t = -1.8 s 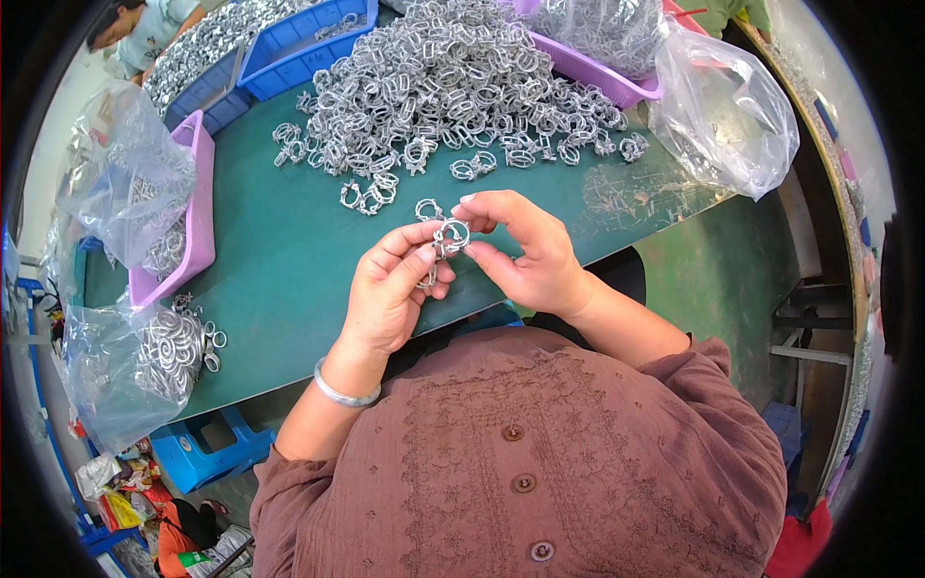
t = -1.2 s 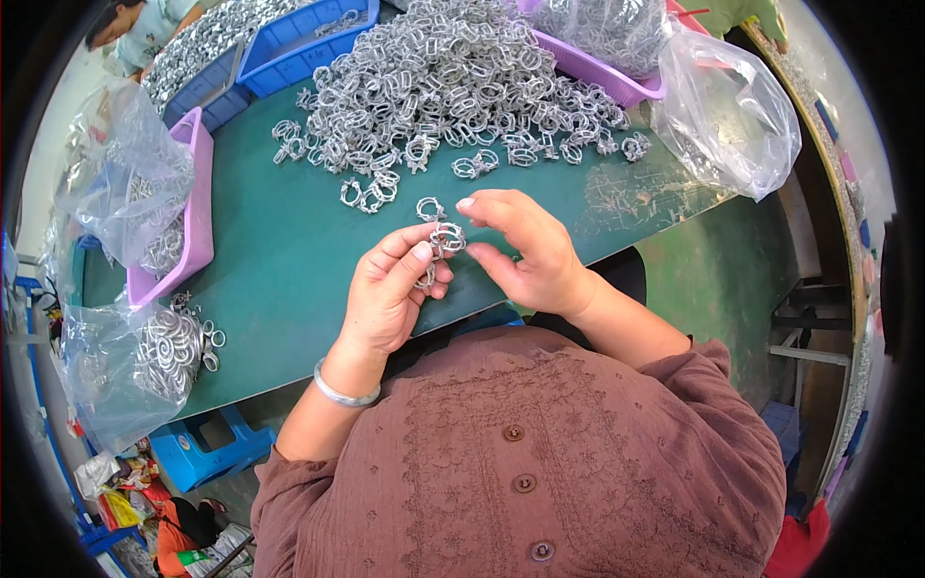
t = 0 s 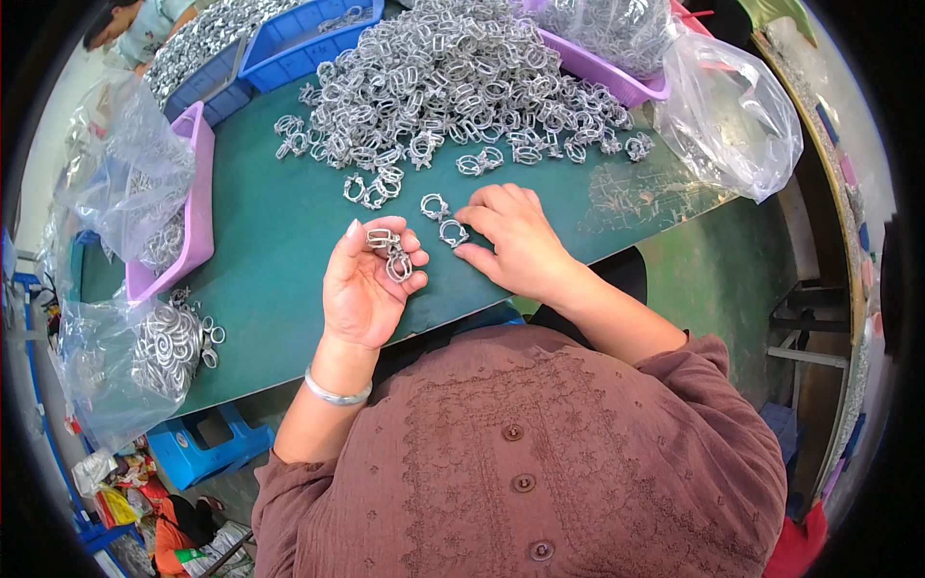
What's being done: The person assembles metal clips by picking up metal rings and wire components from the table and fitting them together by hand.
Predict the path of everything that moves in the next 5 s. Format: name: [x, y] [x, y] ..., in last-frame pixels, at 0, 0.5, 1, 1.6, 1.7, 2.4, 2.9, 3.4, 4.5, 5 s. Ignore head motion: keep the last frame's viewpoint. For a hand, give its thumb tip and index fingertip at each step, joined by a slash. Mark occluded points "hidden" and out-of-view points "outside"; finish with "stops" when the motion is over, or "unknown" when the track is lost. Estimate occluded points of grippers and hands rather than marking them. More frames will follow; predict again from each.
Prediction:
small bunch of silver wire clamps: [397, 264] [419, 276] [417, 271] [424, 271] [424, 276] [430, 283] [415, 259] [410, 260] [433, 284] [414, 273]
left hand: [352, 225]/[395, 224] [420, 237]/[436, 240] [431, 245]/[443, 239] [406, 247]/[440, 229] [408, 240]/[443, 234] [430, 233]/[453, 247] [447, 249]/[445, 232] [450, 255]/[442, 230] [441, 252]/[449, 220] [382, 228]/[424, 235]
right hand: [466, 251]/[463, 219] [463, 246]/[473, 221] [474, 248]/[468, 201] [481, 240]/[468, 207] [480, 240]/[468, 207] [477, 249]/[467, 221] [477, 244]/[469, 213] [481, 246]/[468, 201] [472, 252]/[462, 208] [457, 215]/[453, 186]

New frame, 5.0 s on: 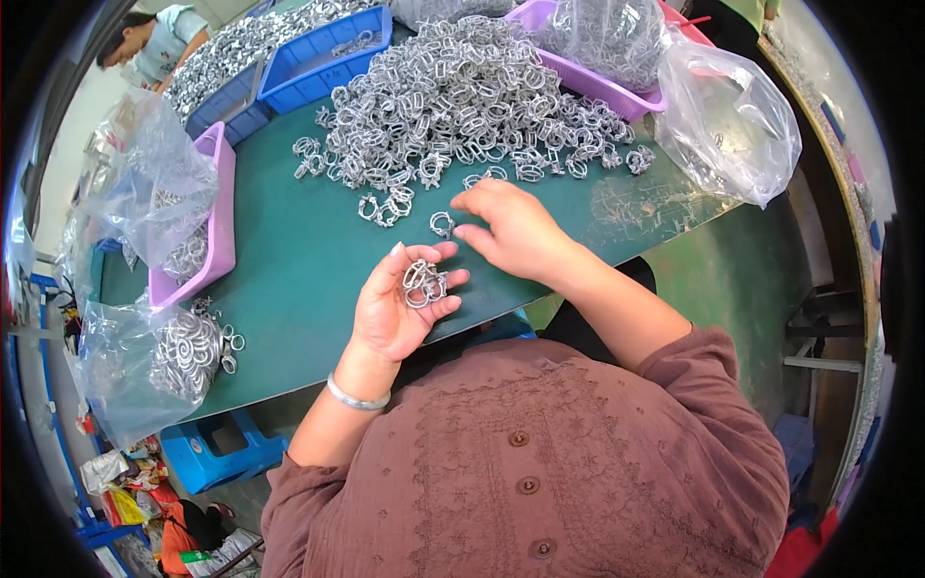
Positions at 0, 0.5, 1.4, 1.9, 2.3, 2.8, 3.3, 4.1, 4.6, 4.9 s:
small bunch of silver wire clamps: [423, 286] [404, 285] [407, 262] [413, 268] [417, 289] [420, 298] stops
silver wire ring clamp: [442, 224] [442, 225] [460, 250] [461, 253] [459, 254] [460, 258] [453, 262] [455, 254] [449, 258] [444, 257]
left hand: [394, 244]/[433, 250] [373, 244]/[408, 247] [437, 253]/[451, 233] [431, 252]/[445, 237] [429, 255]/[440, 257] [431, 258]/[441, 268] [430, 262]/[440, 271] [433, 259]/[446, 264] [426, 256]/[447, 260] [422, 254]/[444, 258]
right hand: [464, 231]/[460, 204] [466, 231]/[446, 211] [477, 231]/[465, 247] [480, 232]/[466, 250] [479, 234]/[465, 252] [477, 243]/[465, 250] [468, 270]/[458, 245] [466, 267]/[456, 220] [466, 268]/[451, 220] [463, 272]/[448, 222]

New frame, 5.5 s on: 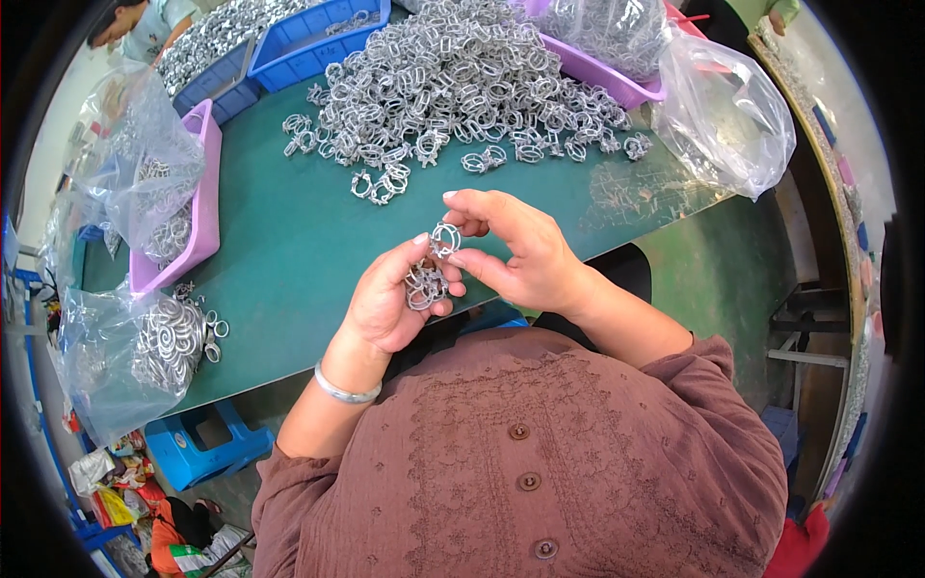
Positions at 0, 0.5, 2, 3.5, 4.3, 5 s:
small bunch of silver wire clamps: [425, 286] [384, 281] hidden hidden hidden hidden
silver wire ring clamp: [445, 240] [383, 256] hidden hidden hidden hidden
left hand: [416, 235]/[445, 252] [370, 236]/[396, 223] [139, 194]/[119, 158] [410, 225]/[404, 219] [419, 231]/[404, 207] [410, 227]/[404, 206]
right hand: [460, 256]/[452, 201] [468, 260]/[456, 221] [418, 176]/[417, 169] [437, 219]/[433, 198] [442, 214]/[434, 189] [440, 216]/[431, 191]

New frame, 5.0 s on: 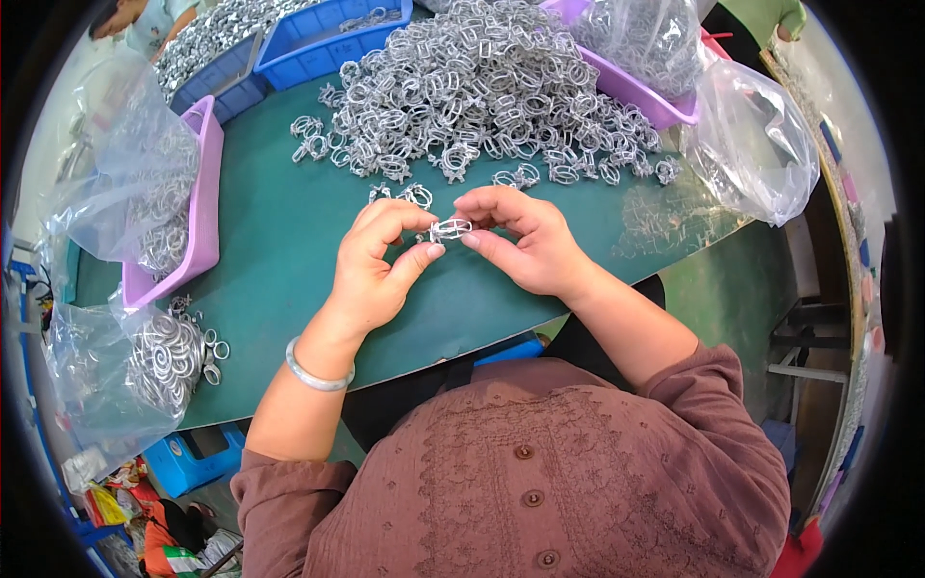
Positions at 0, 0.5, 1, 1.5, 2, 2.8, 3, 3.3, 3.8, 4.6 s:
silver wire ring clamp: [449, 230] [447, 233] [449, 234] [442, 232] [374, 219] [392, 248] [398, 251] [395, 253] [395, 254] [401, 258]
silver wire ring clamp: [425, 237] hidden hidden hidden [427, 243] [443, 233] stops
left hand: [436, 249]/[430, 226] [438, 255]/[432, 217] [440, 255]/[429, 198] [434, 249]/[438, 198] [370, 212]/[384, 185] [431, 245]/[433, 224] [437, 253]/[437, 216] [437, 258]/[426, 193] [443, 261]/[428, 198] [442, 257]/[441, 235]
right hand: [469, 238]/[461, 210] [469, 244]/[457, 221] [469, 245]/[458, 209] [471, 244]/[459, 206] [460, 259]/[442, 245] [459, 248]/[461, 228] [460, 247]/[457, 225] [463, 244]/[455, 218] [464, 246]/[454, 216] [468, 242]/[462, 205]

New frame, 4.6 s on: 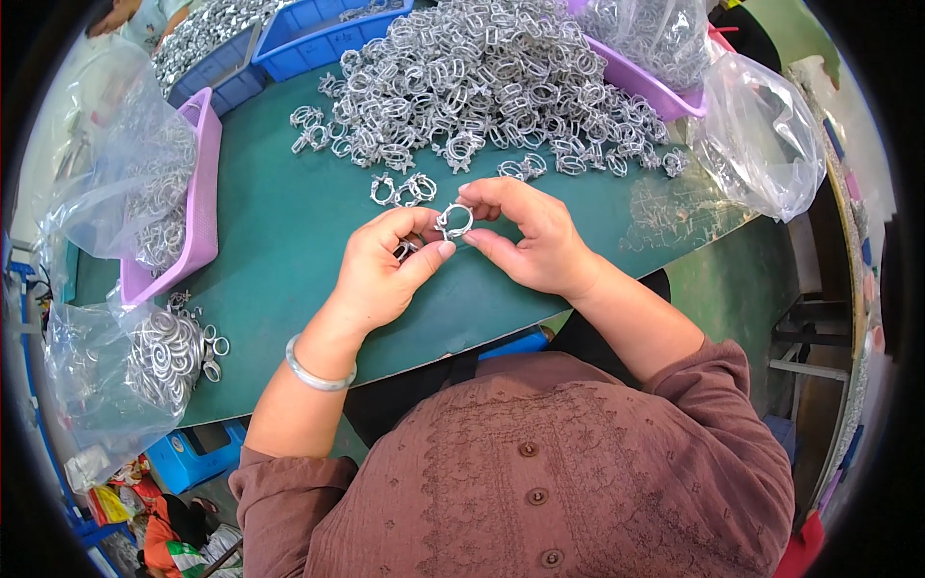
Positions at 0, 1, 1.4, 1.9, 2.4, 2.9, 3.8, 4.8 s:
silver wire ring clamp: [405, 250] [403, 246] [402, 249] [396, 245] [398, 243] [354, 226] [383, 234] [405, 274]
silver wire ring clamp: [454, 221] [452, 217] [455, 222] [452, 223] [454, 224] [366, 180] hidden hidden
silver wire ring clamp: [422, 186] [422, 186] [422, 186] [422, 186] [422, 186] [422, 186] [435, 206] [441, 228]
left hand: [447, 249]/[446, 226] [440, 239]/[447, 222] [445, 245]/[449, 221] [442, 246]/[431, 196] [442, 248]/[429, 185] [345, 191]/[372, 178] [415, 219]/[420, 193] [427, 233]/[432, 224]
right hand: [473, 234]/[468, 195] [480, 224]/[472, 198] [478, 226]/[472, 199] [476, 231]/[467, 197] [479, 232]/[470, 199] [473, 220]/[465, 189] [464, 195]/[451, 201] [469, 232]/[459, 218]

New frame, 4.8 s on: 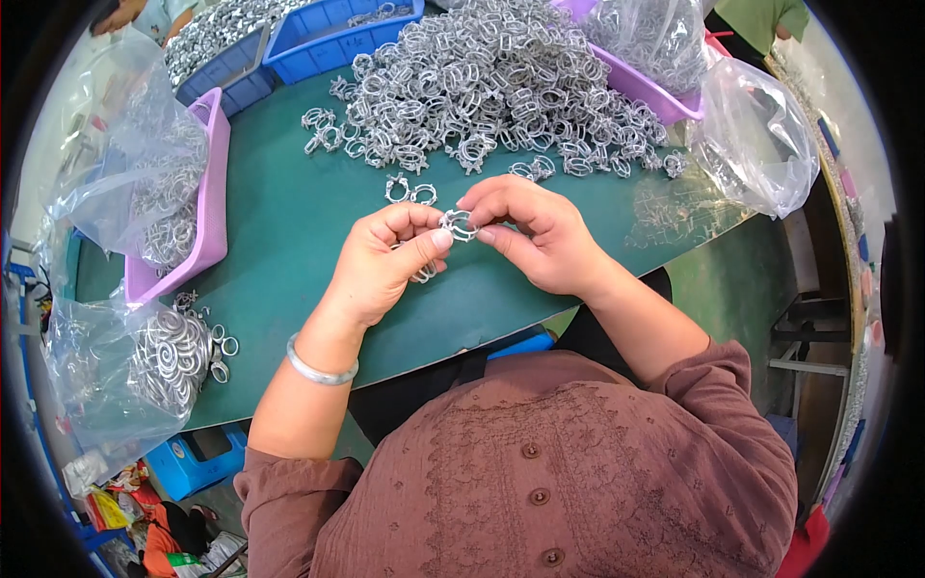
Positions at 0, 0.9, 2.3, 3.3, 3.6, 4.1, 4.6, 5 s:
silver wire ring clamp: [421, 272] [420, 269] [414, 270] [420, 267] [421, 269] [420, 264] [360, 231] [387, 249]
silver wire ring clamp: [458, 225] [450, 221] [445, 212] [456, 224] [457, 225] [450, 215] [358, 200] hidden
silver wire ring clamp: [423, 195] [423, 195] [423, 195] [423, 195] [423, 195] [423, 195] [422, 197] [442, 191]
left hand: [442, 231]/[446, 223] [432, 225]/[449, 215] [419, 208]/[441, 230] [440, 228]/[444, 220] [443, 233]/[447, 218] [428, 221]/[438, 207] [325, 181]/[362, 157] [389, 191]/[401, 189]
right hand: [483, 230]/[474, 216] [481, 239]/[472, 199] [461, 220]/[454, 199] [472, 240]/[460, 211] [476, 238]/[463, 212] [484, 233]/[472, 194] [447, 205]/[429, 190] [461, 203]/[461, 192]

